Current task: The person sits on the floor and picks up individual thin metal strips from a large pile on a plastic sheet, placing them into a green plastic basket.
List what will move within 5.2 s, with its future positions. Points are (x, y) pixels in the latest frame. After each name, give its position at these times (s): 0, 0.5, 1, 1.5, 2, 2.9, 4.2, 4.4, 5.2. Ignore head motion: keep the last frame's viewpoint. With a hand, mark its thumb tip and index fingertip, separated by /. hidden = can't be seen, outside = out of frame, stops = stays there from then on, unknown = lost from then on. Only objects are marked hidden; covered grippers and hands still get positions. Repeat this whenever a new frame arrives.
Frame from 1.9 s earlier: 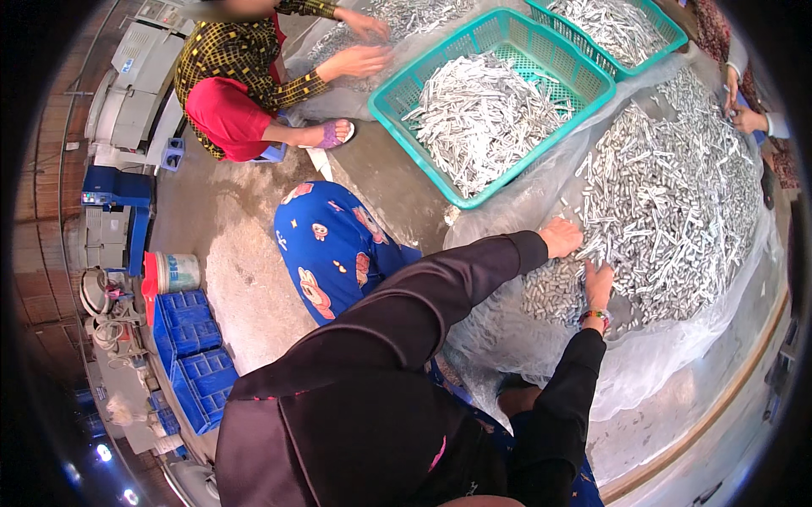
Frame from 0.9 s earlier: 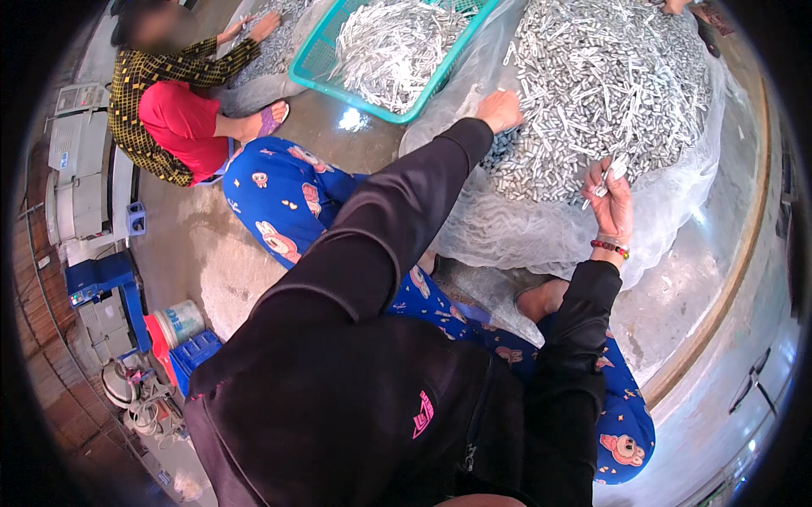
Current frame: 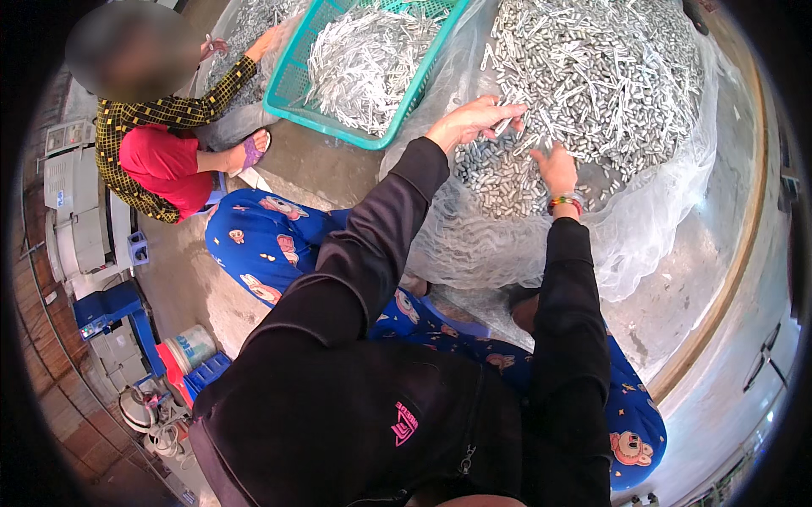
bunch of thin metal strips: (546, 148) (592, 184) (582, 195) (540, 165) hidden hidden hidden hidden hidden
bunch of thin metal strips: hidden hidden hidden hidden hidden hidden (515, 127) (531, 166) (528, 153)
left hand: (530, 113)/(522, 121) (541, 150)/(530, 142) (546, 161)/(542, 155) (531, 126)/(556, 140) (375, 4)/(408, 1) (538, 186)/(549, 175) (507, 148)/(512, 137) (517, 168)/(528, 164) (536, 168)/(531, 160)
right hand: (539, 150)/(556, 149) (567, 182)/(579, 191) (589, 181)/(582, 187) (565, 144)/(572, 134) (666, 160)/(675, 149) (565, 174)/(571, 169) (572, 204)/(568, 187) (527, 182)/(527, 172) (564, 202)/(570, 203)

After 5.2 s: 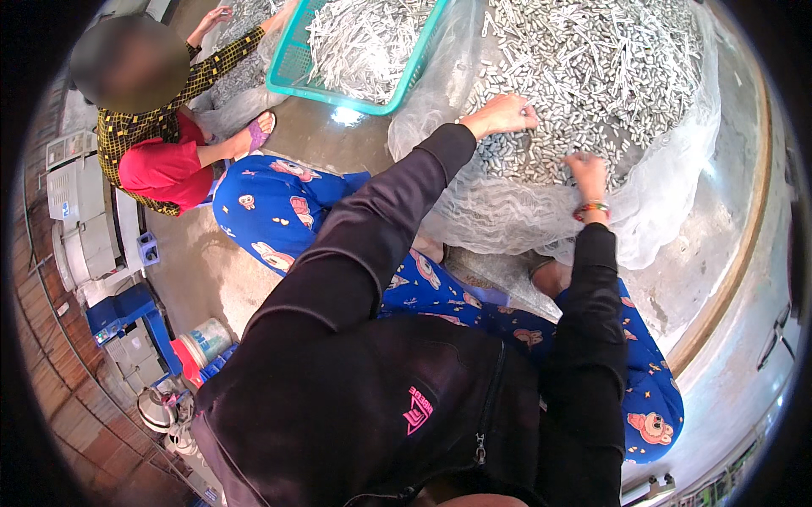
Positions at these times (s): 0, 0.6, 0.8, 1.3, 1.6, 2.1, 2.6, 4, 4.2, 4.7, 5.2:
bunch of thin metal strips: (527, 113) (539, 90) (528, 112) hidden hidden hidden hidden hidden hidden hidden hidden
bunch of thin metal strips: hidden hidden hidden hidden hidden hidden hidden (510, 124) (503, 116) (528, 108) (521, 134)
left hand: (536, 125)/(530, 119) (546, 97)/(555, 94) (525, 91)/(542, 92) (468, 23)/(486, 35) (530, 44)/(498, 29) (536, 96)/(522, 79) (536, 121)/(536, 111) (515, 129)/(497, 117) (512, 105)/(500, 108) (532, 114)/(524, 113) (531, 150)/(516, 132)
right hand: (566, 159)/(572, 160) (589, 92)/(559, 89) (560, 94)/(544, 90) (624, 119)/(618, 120) (636, 104)/(666, 121) (550, 95)/(581, 99) (553, 143)/(549, 130) (549, 151)/(569, 158) (544, 156)/(565, 160) (545, 163)/(552, 170) (577, 164)/(573, 173)

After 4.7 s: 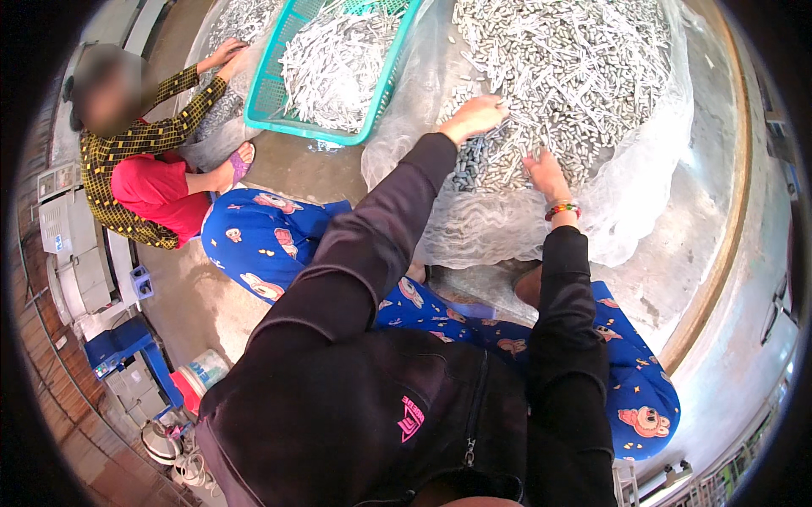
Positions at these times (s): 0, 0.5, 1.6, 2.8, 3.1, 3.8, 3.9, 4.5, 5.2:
bunch of thin metal strips: (502, 108) (498, 132) (465, 123) (497, 140) (409, 47) hidden hidden hidden hidden
left hand: (506, 111)/(499, 112) (507, 145)/(493, 131) (475, 109)/(480, 118) (468, 109)/(493, 119) (354, 50)/(391, 21) (509, 103)/(512, 98) (487, 74)/(482, 72) (516, 109)/(506, 103) (495, 113)/(488, 113)
right hand: (521, 155)/(528, 161) (548, 150)/(545, 158) (506, 143)/(523, 144) (503, 133)/(517, 123) (545, 58)/(572, 26) (601, 119)/(629, 116) (603, 110)/(624, 121) (521, 113)/(535, 118) (536, 139)/(552, 122)

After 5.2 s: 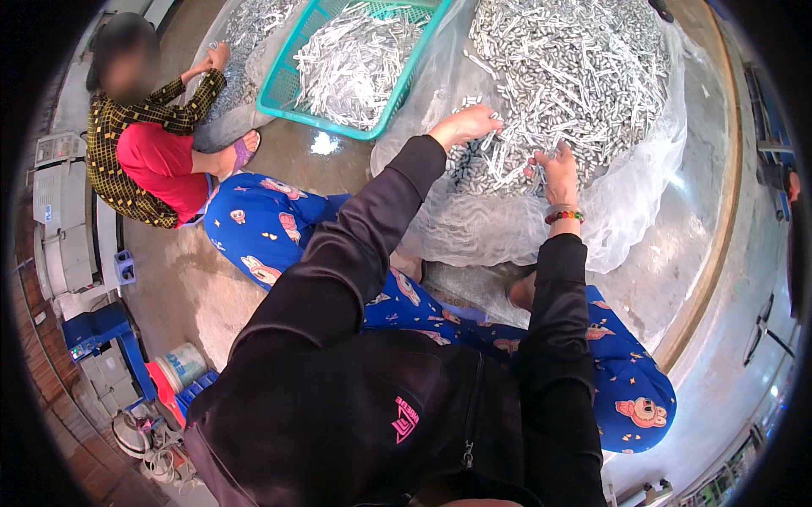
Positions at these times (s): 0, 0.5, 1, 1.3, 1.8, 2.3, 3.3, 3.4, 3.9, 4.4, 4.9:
bunch of thin metal strips: (495, 120) (510, 150) (500, 116) (477, 139) (485, 123) (475, 166) (497, 150) (497, 151) (495, 156) (501, 142) (526, 166)
left hand: (503, 125)/(496, 124) (519, 157)/(501, 144) (500, 124)/(499, 124) (483, 134)/(468, 135) (491, 130)/(485, 128) (481, 166)/(464, 156) (497, 153)/(492, 149) (498, 156)/(492, 150) (509, 177)/(499, 167) (514, 143)/(503, 147) (531, 139)/(541, 159)
right hand: (539, 153)/(555, 138) (540, 170)/(566, 149) (527, 157)/(541, 147) (535, 171)/(537, 163) (537, 178)/(550, 166) (536, 154)/(550, 155) (556, 161)/(549, 166) (544, 168)/(543, 175) (539, 164)/(537, 173) (552, 174)/(556, 182) (544, 155)/(543, 162)

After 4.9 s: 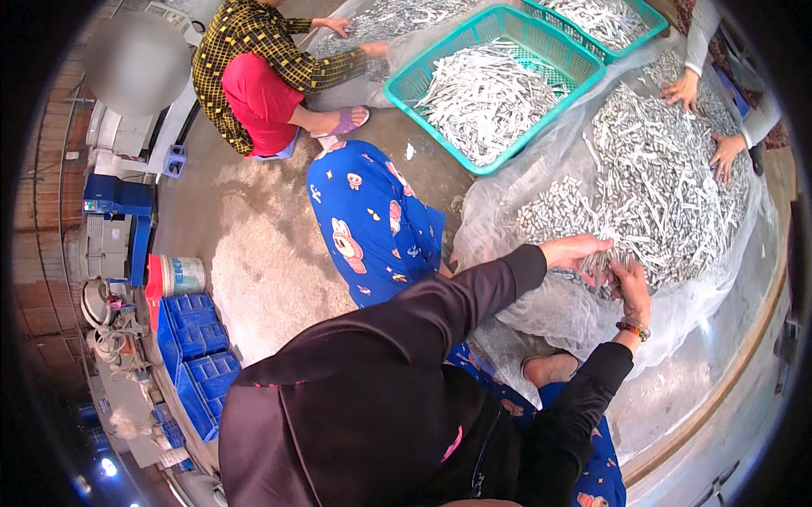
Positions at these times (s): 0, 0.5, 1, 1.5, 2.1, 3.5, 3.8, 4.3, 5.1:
bunch of thin metal strips: (599, 262) (581, 143) hidden hidden hidden hidden hidden hidden hidden
left hand: (614, 242)/(613, 261) (576, 110)/(592, 113) (571, 278)/(571, 273) (595, 212)/(596, 206) (577, 189)/(563, 185) (592, 226)/(589, 222) (584, 233)/(573, 221) (596, 233)/(589, 229) (589, 273)/(586, 260)
right hand: (618, 260)/(614, 265) (681, 219)/(674, 205) (570, 314)/(579, 309) (613, 253)/(622, 247) (579, 238)/(580, 241) (633, 279)/(633, 255) (629, 273)/(629, 261) (633, 277)/(635, 267) (612, 287)/(612, 296)

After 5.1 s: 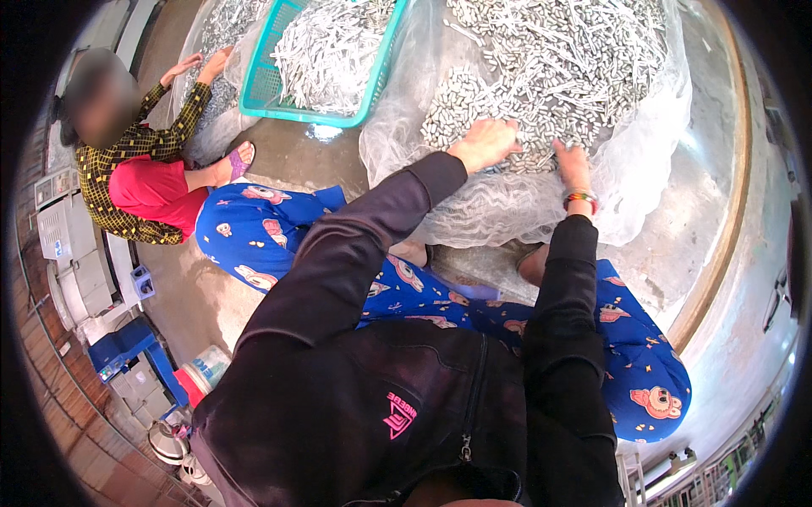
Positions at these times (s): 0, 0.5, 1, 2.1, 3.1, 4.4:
bunch of thin metal strips: (562, 148) (558, 139) hidden (518, 101) hidden hidden
left hand: (515, 146)/(504, 135) (474, 80)/(463, 86) (472, 93)/(461, 94) (482, 60)/(515, 65) (515, 13)/outside (472, 86)/(495, 72)
right hand: (552, 144)/(560, 152) (561, 114)/(558, 131) (518, 114)/(522, 119) (527, 56)/(528, 59) (638, 84)/(657, 102) (533, 117)/(538, 93)

